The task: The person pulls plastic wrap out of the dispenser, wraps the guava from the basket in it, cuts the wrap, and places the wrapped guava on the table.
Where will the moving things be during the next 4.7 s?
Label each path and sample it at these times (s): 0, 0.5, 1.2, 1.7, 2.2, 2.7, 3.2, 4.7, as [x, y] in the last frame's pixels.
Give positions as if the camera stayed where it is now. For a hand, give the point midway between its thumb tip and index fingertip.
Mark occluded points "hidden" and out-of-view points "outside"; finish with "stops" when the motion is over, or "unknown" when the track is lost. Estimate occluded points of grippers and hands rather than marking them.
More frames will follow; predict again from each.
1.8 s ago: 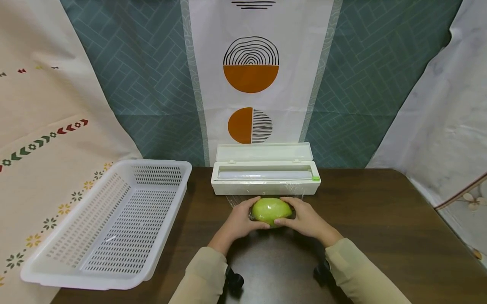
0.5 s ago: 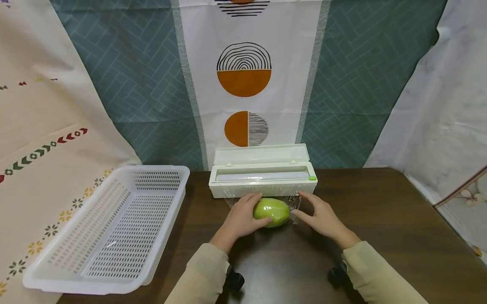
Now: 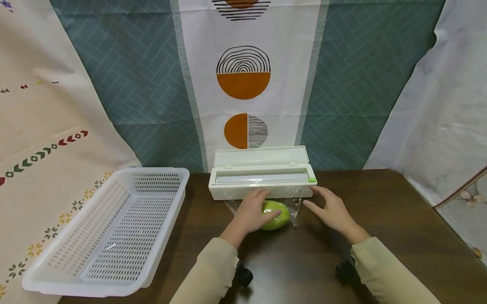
small green slide cutter: [312, 180] [312, 180] [312, 180] [312, 180] [312, 181] [311, 180] [309, 181] [301, 181]
left hand: [274, 201] [286, 192] [303, 186] [309, 183] [310, 182] [308, 181] [305, 180] [297, 180]
right hand: [306, 194] [314, 183] [318, 177] [315, 181] [314, 182] [308, 182] [304, 182] [303, 182]

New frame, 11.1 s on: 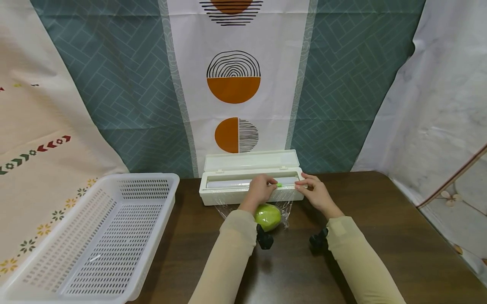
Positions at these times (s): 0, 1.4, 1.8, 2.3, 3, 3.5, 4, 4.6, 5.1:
small green slide cutter: [279, 185] [276, 186] [275, 186] [273, 186] [271, 186] [270, 186] [269, 186] stops
left hand: [276, 185] [272, 185] [271, 185] [270, 185] [268, 185] [266, 186] [265, 185] stops

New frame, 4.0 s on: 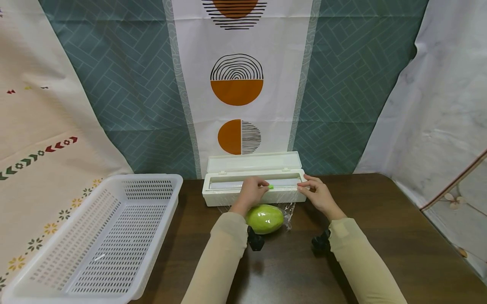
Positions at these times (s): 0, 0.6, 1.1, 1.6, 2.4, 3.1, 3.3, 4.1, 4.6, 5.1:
small green slide cutter: [271, 187] [269, 188] [268, 187] [266, 187] [265, 188] stops
left hand: [267, 187] [266, 187] [264, 187] [263, 187] [261, 187] stops

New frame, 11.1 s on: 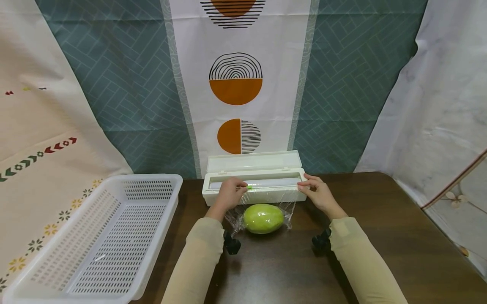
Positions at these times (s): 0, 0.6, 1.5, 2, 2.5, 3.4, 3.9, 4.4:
small green slide cutter: [250, 187] [246, 188] [243, 188] [243, 188] [238, 188] [231, 188] stops
left hand: [246, 188] [242, 188] [240, 188] [238, 189] [234, 189] stops

